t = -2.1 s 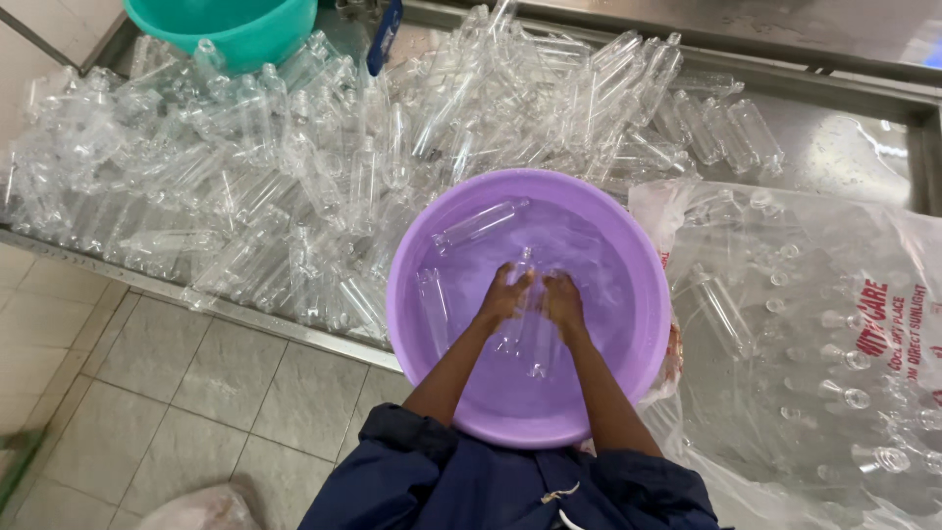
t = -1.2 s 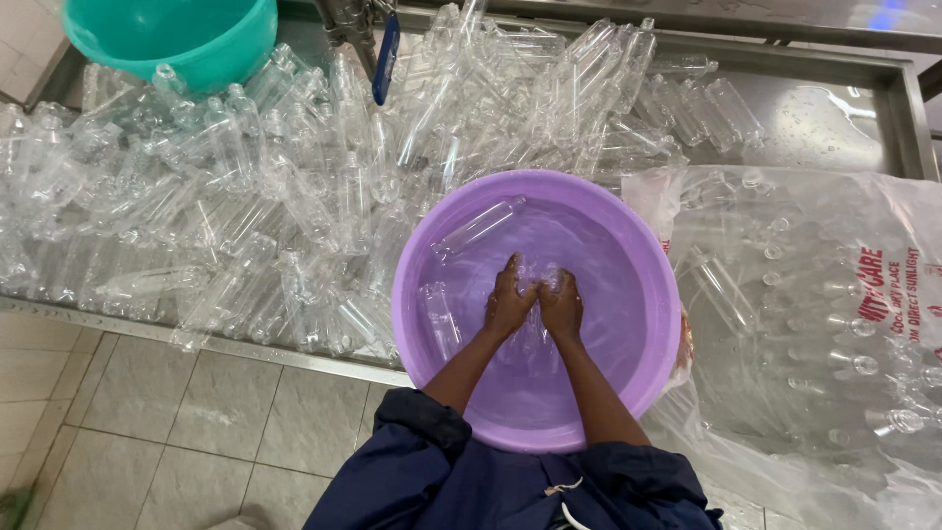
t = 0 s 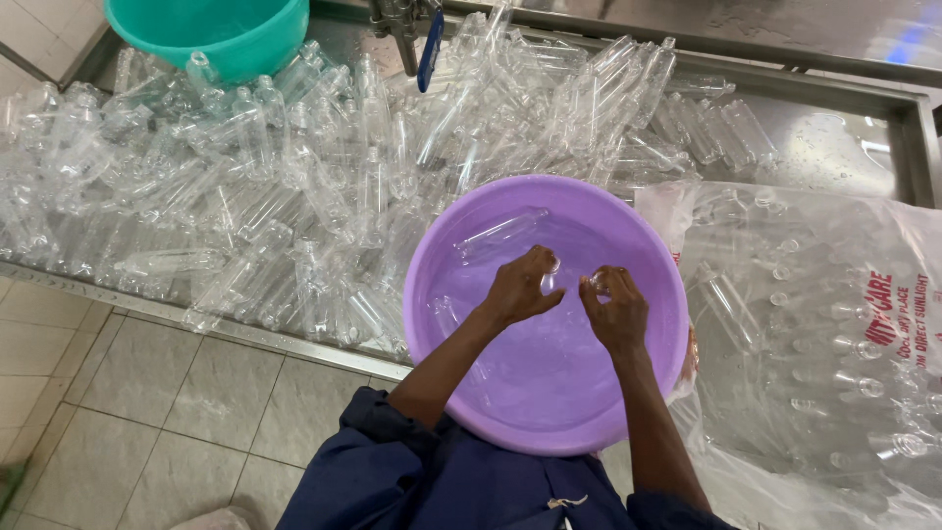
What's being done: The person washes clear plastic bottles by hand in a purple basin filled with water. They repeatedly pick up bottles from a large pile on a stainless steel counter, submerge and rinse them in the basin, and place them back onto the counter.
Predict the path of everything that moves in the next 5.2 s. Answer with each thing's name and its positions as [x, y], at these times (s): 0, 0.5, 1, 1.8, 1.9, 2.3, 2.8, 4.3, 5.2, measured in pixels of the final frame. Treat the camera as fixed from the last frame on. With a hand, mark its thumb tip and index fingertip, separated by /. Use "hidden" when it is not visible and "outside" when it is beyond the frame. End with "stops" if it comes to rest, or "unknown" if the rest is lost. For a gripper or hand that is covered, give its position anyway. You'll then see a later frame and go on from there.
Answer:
clear plastic bottle: [542, 284] [512, 302] [500, 347] [475, 279] [487, 291] [449, 268] [487, 302] [492, 350] [505, 384]
clear plastic bottle: [598, 294] [594, 315] [575, 351] [657, 332] [652, 303] [671, 328] [616, 302] [558, 342] [544, 366]
left hand: [563, 295]/[552, 269] [541, 285]/[524, 281] [514, 336]/[499, 346] [442, 209]/[446, 230] [470, 221]/[468, 252] [439, 213]/[429, 234] [475, 232]/[472, 237] [515, 284]/[505, 252] [533, 311]/[538, 310]
right hand: [583, 278]/[593, 288] [584, 294]/[597, 308] [567, 335]/[582, 340] [744, 316]/[734, 330] [734, 310]/[741, 297] [729, 296]/[729, 333] [714, 281]/[713, 312] [587, 290]/[609, 315] [559, 286]/[569, 281]

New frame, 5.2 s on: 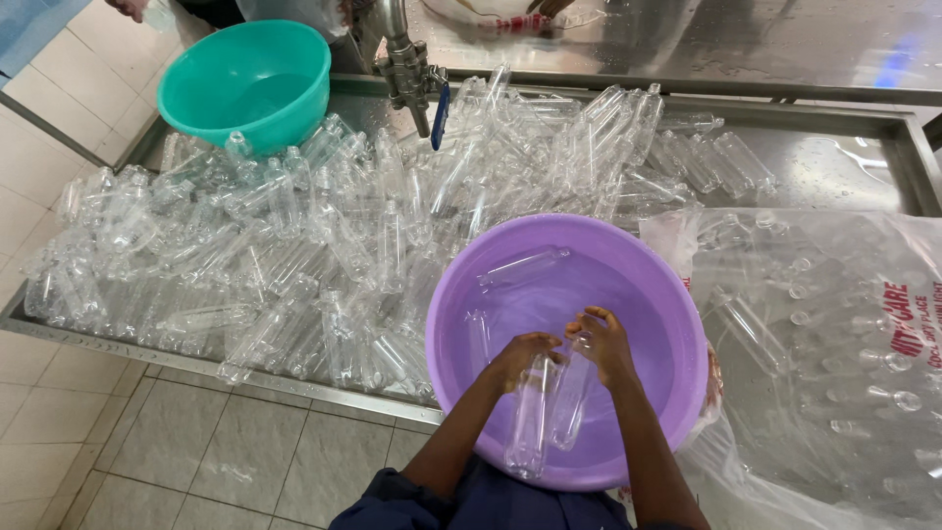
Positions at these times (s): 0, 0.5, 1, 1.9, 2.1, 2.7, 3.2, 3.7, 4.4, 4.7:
clear plastic bottle: [533, 415] [517, 386] [527, 384] [538, 389] [543, 388] [527, 397] [321, 311] hidden hidden hidden
clear plastic bottle: [571, 395] [588, 375] [591, 381] [598, 386] [595, 387] [592, 383] [417, 257] hidden hidden hidden
clear plastic bottle: [523, 268] [523, 268] [523, 268] [523, 268] [523, 268] [523, 268] [523, 268] [523, 268] [521, 273] [547, 285]
clear plastic bottle: [480, 344] [480, 344] [480, 344] [480, 344] [480, 344] [480, 344] [480, 344] [480, 344] [481, 358] [560, 349]
left hand: [555, 340]/[561, 339] [527, 343]/[538, 351] [535, 339]/[547, 351] [551, 332]/[558, 346] [552, 336]/[556, 350] [527, 320]/[542, 323] [268, 300]/[254, 302] [332, 279]/[318, 261] [549, 289]/[554, 244] [558, 308]/[562, 256]
right hand: [579, 313]/[588, 309] [575, 339]/[561, 348] [581, 342]/[560, 349] [595, 346]/[580, 352] [603, 347]/[589, 351] [593, 325]/[578, 326] [461, 216]/[471, 209] [400, 235]/[401, 231] [476, 402]/[502, 359] [571, 363]/[581, 351]

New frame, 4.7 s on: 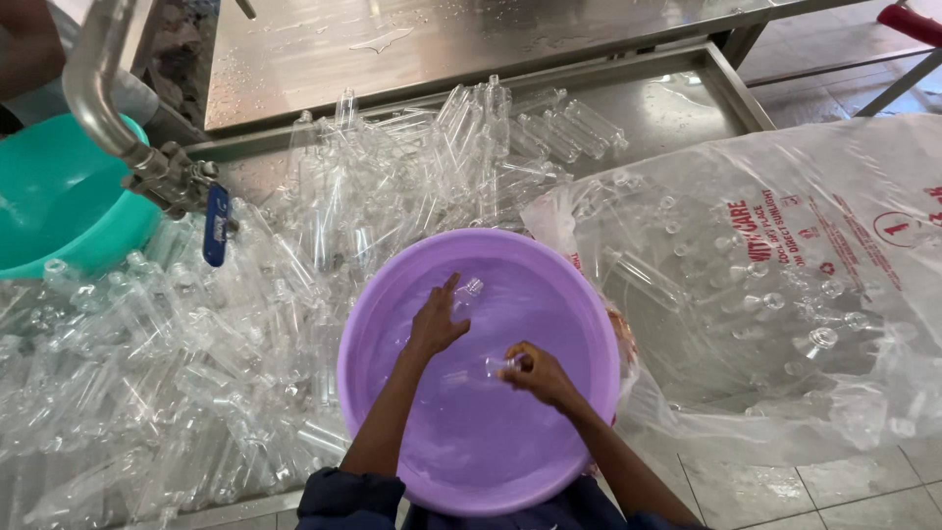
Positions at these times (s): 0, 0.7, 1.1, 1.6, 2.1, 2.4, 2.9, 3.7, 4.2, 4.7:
clear plastic bottle: [449, 311] [468, 382] [465, 394] [458, 397] [456, 406] [454, 417] [417, 408] [426, 397] [434, 405] [466, 343]
clear plastic bottle: [478, 372] [500, 381] [504, 383] [497, 394] [497, 387] [492, 382] [508, 399] [506, 382] [501, 381] [473, 439]
left hand: [471, 325]/[457, 273] [478, 347]/[465, 338] [479, 349]/[473, 338] [470, 344]/[465, 331] [450, 340]/[453, 336] [441, 332]/[465, 347] [432, 343]/[444, 352] [424, 327]/[439, 337] [443, 337]/[452, 347] [470, 304]/[483, 306]
right hand: [499, 376]/[506, 358] [475, 320]/[477, 316] [478, 328]/[481, 324] [477, 332]/[481, 330] [500, 315]/[492, 327] [489, 339]/[479, 356] [512, 339]/[497, 351] [514, 321]/[502, 334] [504, 314]/[497, 330] [481, 337]/[456, 365]

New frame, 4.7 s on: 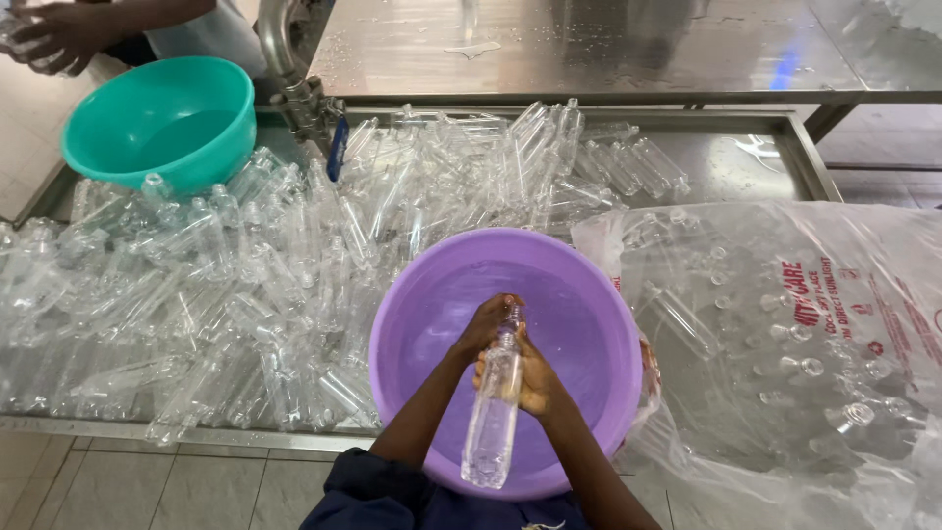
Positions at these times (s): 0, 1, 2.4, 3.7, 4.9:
clear plastic bottle: [503, 327] [499, 335] [444, 344] [516, 385] [506, 395]
clear plastic bottle: [495, 412] [513, 422] [538, 347] [537, 305] [628, 338]
left hand: [514, 294]/[524, 300] [498, 291]/[502, 296] [532, 339]/[529, 328] [504, 307]/[512, 320] [477, 312]/[476, 317]
right hand: [518, 326]/[489, 346] [519, 335]/[498, 346] [533, 322]/[517, 323] [537, 326]/[505, 320] [595, 306]/[560, 288]

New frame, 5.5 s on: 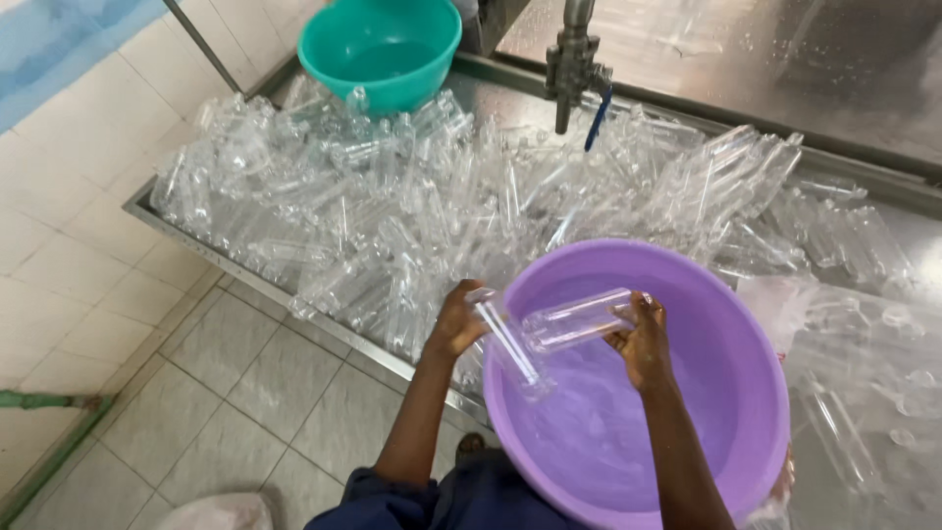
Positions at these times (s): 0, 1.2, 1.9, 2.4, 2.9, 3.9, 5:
clear plastic bottle: hidden hidden hidden hidden hidden [643, 383] [650, 325]
left hand: [481, 275]/[484, 284] [552, 241]/[550, 232] [938, 517]/outside outside outside [616, 310]/[599, 304] [588, 337]/[571, 319]
right hand: [642, 293]/[642, 299] [786, 448]/[783, 442] outside outside outside [606, 347]/[651, 328] [605, 360]/[635, 346]

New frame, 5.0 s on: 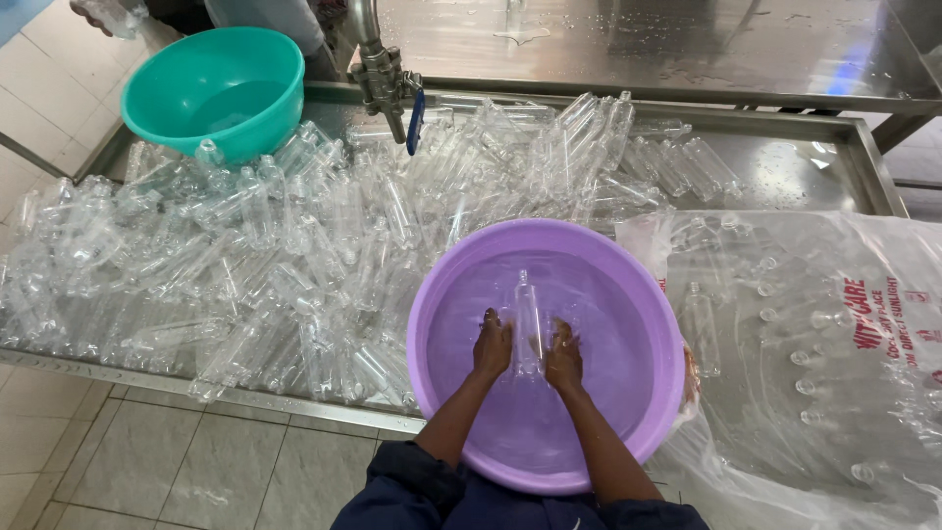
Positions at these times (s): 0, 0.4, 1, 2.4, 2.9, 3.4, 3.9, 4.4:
clear plastic bottle: [496, 358] [505, 363] [504, 361] [507, 353] [480, 374] [505, 401] [496, 355] [464, 327]
clear plastic bottle: [558, 361] [557, 365] [555, 362] [579, 364] [556, 386] [547, 395] [576, 355] [650, 350]
left hand: [510, 323]/[492, 311] [517, 326]/[497, 307] [517, 326]/[499, 305] [530, 345]/[509, 326] [487, 369]/[470, 378] [524, 413]/[501, 405] [482, 326]/[467, 350] [463, 292]/[450, 313]
right hand: [532, 339]/[555, 317] [551, 341]/[567, 320] [556, 339]/[564, 317] [565, 343]/[589, 366] [556, 385]/[569, 410] [530, 392]/[542, 396] [596, 349]/[612, 364] [694, 347]/[687, 331]

